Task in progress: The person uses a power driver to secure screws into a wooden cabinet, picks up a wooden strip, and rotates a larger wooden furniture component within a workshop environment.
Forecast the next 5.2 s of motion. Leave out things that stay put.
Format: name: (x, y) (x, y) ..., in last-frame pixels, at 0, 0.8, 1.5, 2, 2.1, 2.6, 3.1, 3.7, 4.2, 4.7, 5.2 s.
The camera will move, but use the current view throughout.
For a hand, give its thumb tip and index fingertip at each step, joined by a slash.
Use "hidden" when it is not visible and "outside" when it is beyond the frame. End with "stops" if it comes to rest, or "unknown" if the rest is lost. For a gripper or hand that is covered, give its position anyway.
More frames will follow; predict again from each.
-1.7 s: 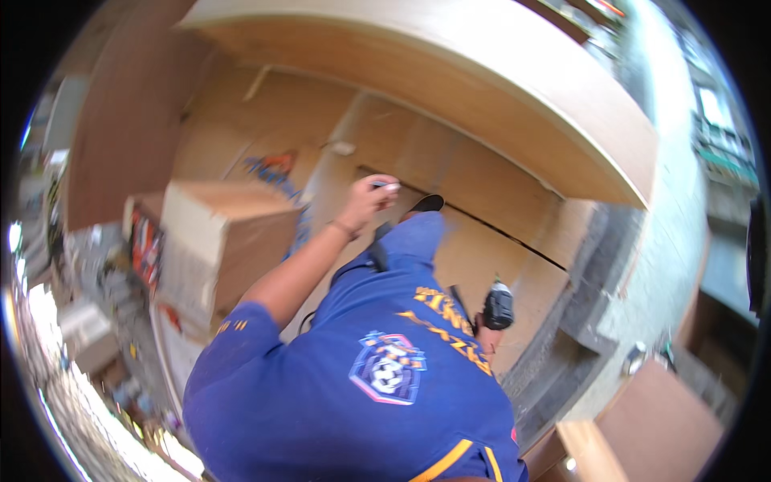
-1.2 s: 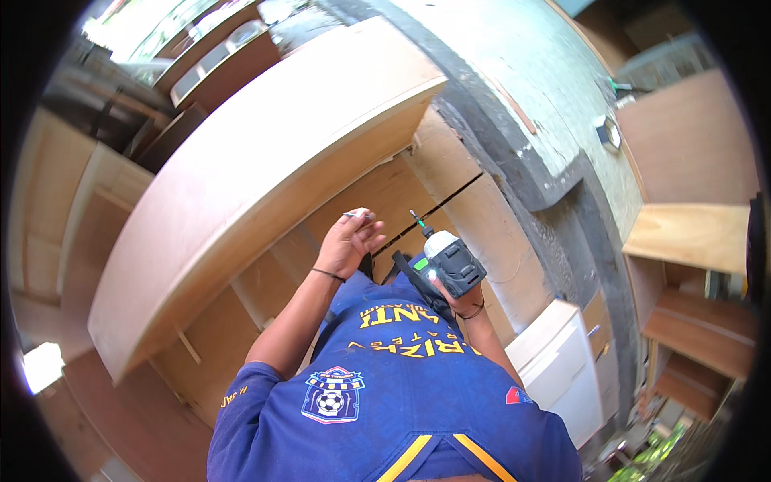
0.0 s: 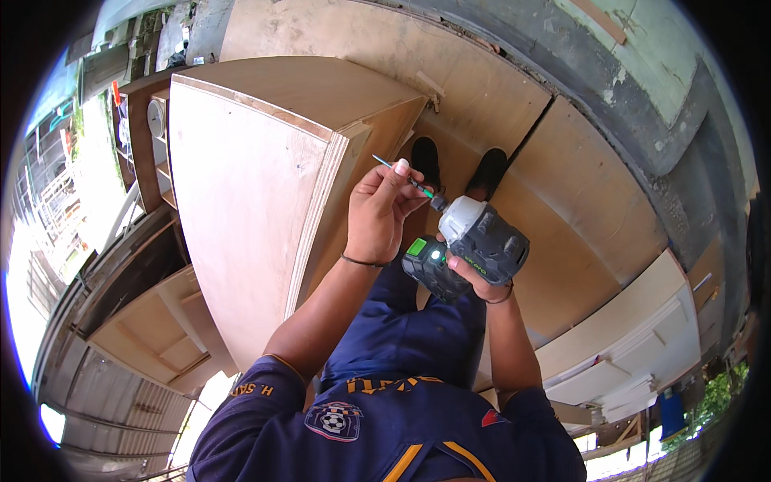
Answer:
cordless impact driver: (475, 245) (460, 229) (459, 232) (461, 231) (461, 230) (457, 231) (459, 240) (457, 238) (459, 243) (457, 232) (459, 222)
long metal screw: (384, 163) (371, 151) (367, 152) (367, 153) (367, 152) (370, 167) (374, 178) (368, 177) (369, 185) stops
left hand: (395, 165)/(405, 174) (377, 152)/(390, 156) (373, 150)/(393, 154) (376, 150)/(395, 152) (376, 150)/(396, 152) (384, 169)/(408, 174) (304, 102)/(298, 109) (302, 103)/(295, 112) stops
right hand: (452, 259)/(455, 229) (441, 246)/(443, 211) (437, 250)/(440, 212) (440, 246)/(445, 208) (439, 247)/(444, 208) (440, 249)/(442, 215) (434, 261)/(431, 232) (452, 238)/(427, 225) (446, 223)/(426, 217) (443, 234)/(432, 212) (442, 228)/(439, 198)

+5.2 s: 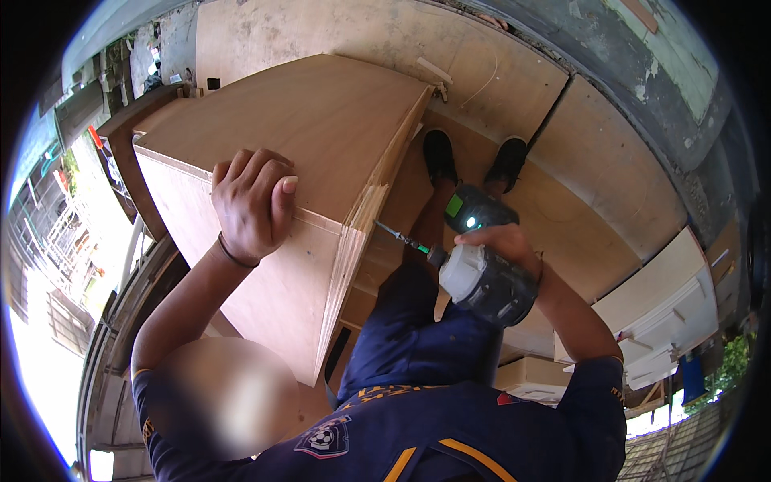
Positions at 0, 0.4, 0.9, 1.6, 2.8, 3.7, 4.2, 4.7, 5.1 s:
right hand: (467, 274)/(463, 243) (466, 282)/(454, 253) (461, 288)/(445, 254) (471, 272)/(462, 246) (474, 267)/(460, 245) (463, 270)/(465, 235) (462, 280)/(456, 246) (459, 279)/(456, 245) (467, 276)/(465, 246)

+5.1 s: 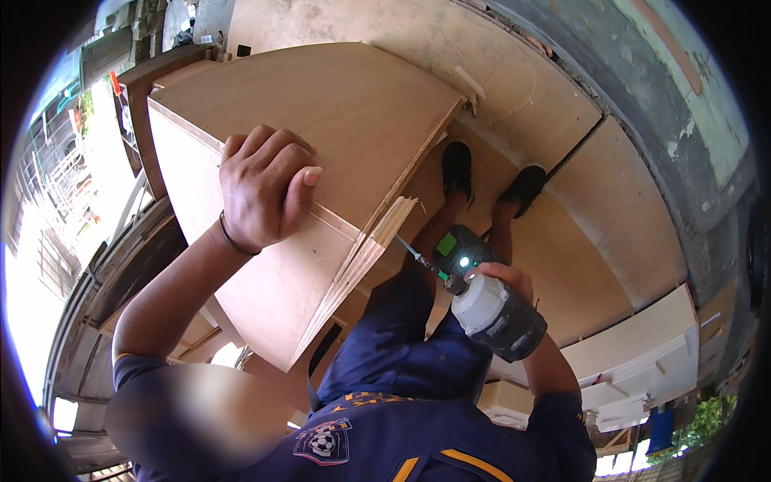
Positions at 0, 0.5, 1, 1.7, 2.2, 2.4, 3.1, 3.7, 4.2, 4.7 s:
cordless impact driver: (492, 304) (493, 309) (489, 312) (488, 315) (478, 309) (489, 315) (564, 326) (468, 275) (468, 272) (632, 178)
long metal screw: (405, 243) (406, 244) (405, 239) (404, 240) (384, 257) (384, 257) hidden hidden hidden hidden
left hand: (311, 162)/(301, 164) (310, 164)/(299, 162) (375, 253)/(354, 184) (372, 247)/(350, 200) (376, 245)/(353, 194) (382, 246)/(354, 183) (334, 172)/(316, 124) (342, 170)/(332, 145) (338, 172)/(329, 141) (375, 241)/(374, 186)
right hand: (471, 299)/(475, 269) (484, 301)/(483, 267) (469, 292)/(464, 266) (467, 305)/(471, 266) (458, 288)/(458, 248) (476, 305)/(480, 259) (539, 333)/(575, 271) (446, 291)/(448, 256) (440, 290)/(445, 259) (603, 157)/(625, 142)

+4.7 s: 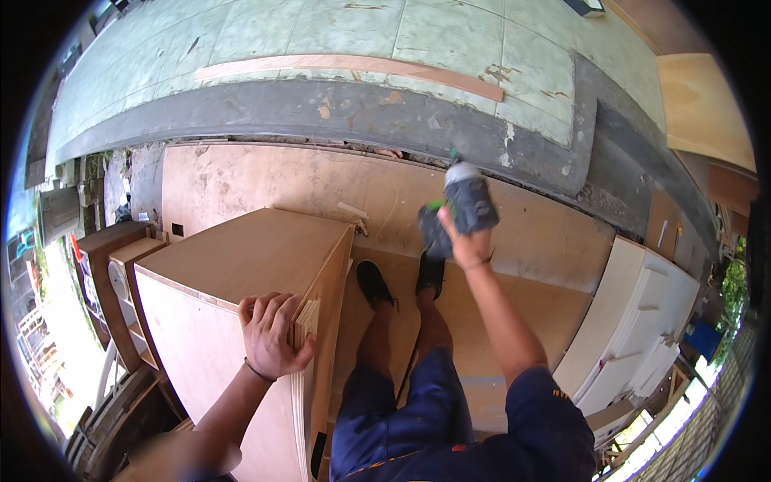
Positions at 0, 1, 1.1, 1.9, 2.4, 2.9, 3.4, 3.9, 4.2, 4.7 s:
cordless impact driver: (461, 210) (519, 122) stops
long thin wooden strip: (355, 63) (355, 63) (355, 63) (301, 165) (324, 256) (323, 265) (372, 250) (418, 239) (320, 228) (329, 229)
left hand: (312, 336)/(297, 299) (313, 342)/(300, 309) (314, 341)/(302, 306) (315, 334)/(290, 296) (354, 189)/(307, 161) (355, 191)/(317, 167) (392, 227)/(351, 203) (255, 256)/(250, 256) (250, 252)/(246, 248) (249, 258)/(247, 245)
right hand: (440, 212)/(451, 190) (442, 174)/(454, 157) (418, 124)/(421, 103) (336, 180)/(338, 189) (340, 364)/(341, 355) (321, 361)/(327, 353) (362, 295)/(369, 264) (373, 311)/(378, 290) (325, 306)/(330, 288) (325, 302)/(333, 281)

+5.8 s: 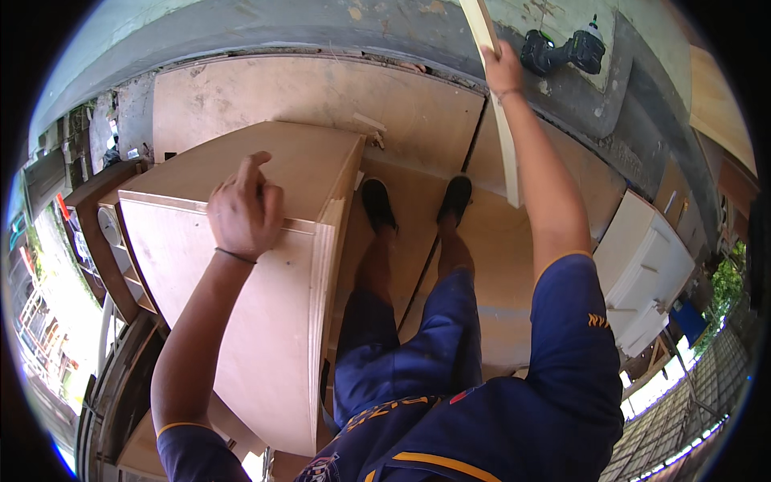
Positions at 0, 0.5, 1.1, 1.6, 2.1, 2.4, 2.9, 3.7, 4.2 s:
long thin wooden strip: (499, 90) (495, 52) stops
left hand: (263, 182)/(267, 159) (248, 200)/(248, 176) (237, 202)/(232, 176) (241, 200)/(237, 178) (235, 198)/(234, 179) (234, 207)/(234, 188) (238, 207)/(235, 189) (238, 209)/(235, 192) (243, 204)/(241, 187)
right hand: (479, 47)/(490, 44) (430, 145)/(430, 144) (423, 174)/(419, 178) (455, 163)/(455, 157) (610, 93)/(612, 89) (591, 8)/(598, 1) (585, 6)/outside (585, 10)/(587, 4) (583, 55)/(586, 37)

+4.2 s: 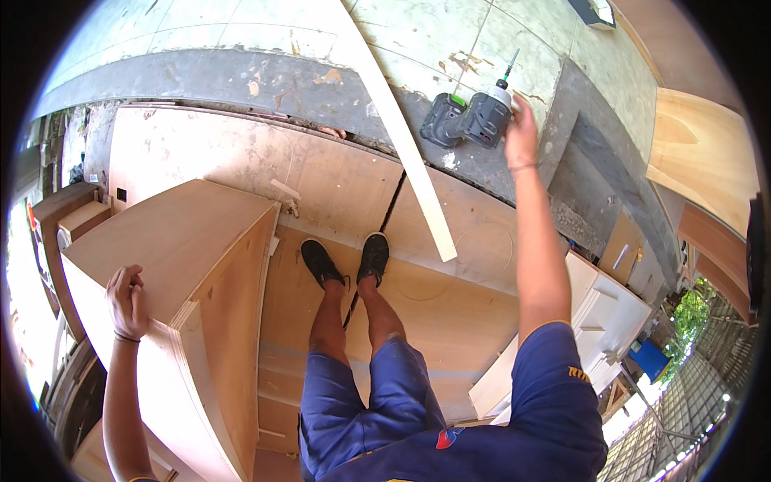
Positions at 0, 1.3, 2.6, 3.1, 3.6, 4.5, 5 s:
cordless impact driver: (471, 119) (364, 316) (293, 346) (296, 345) (297, 346) (299, 352) (301, 355)
long metal screw: (514, 57) (281, 243) (205, 325) stops
right hand: (505, 119)/(513, 96) (335, 330)/(331, 295) (283, 367)/(269, 338) stops

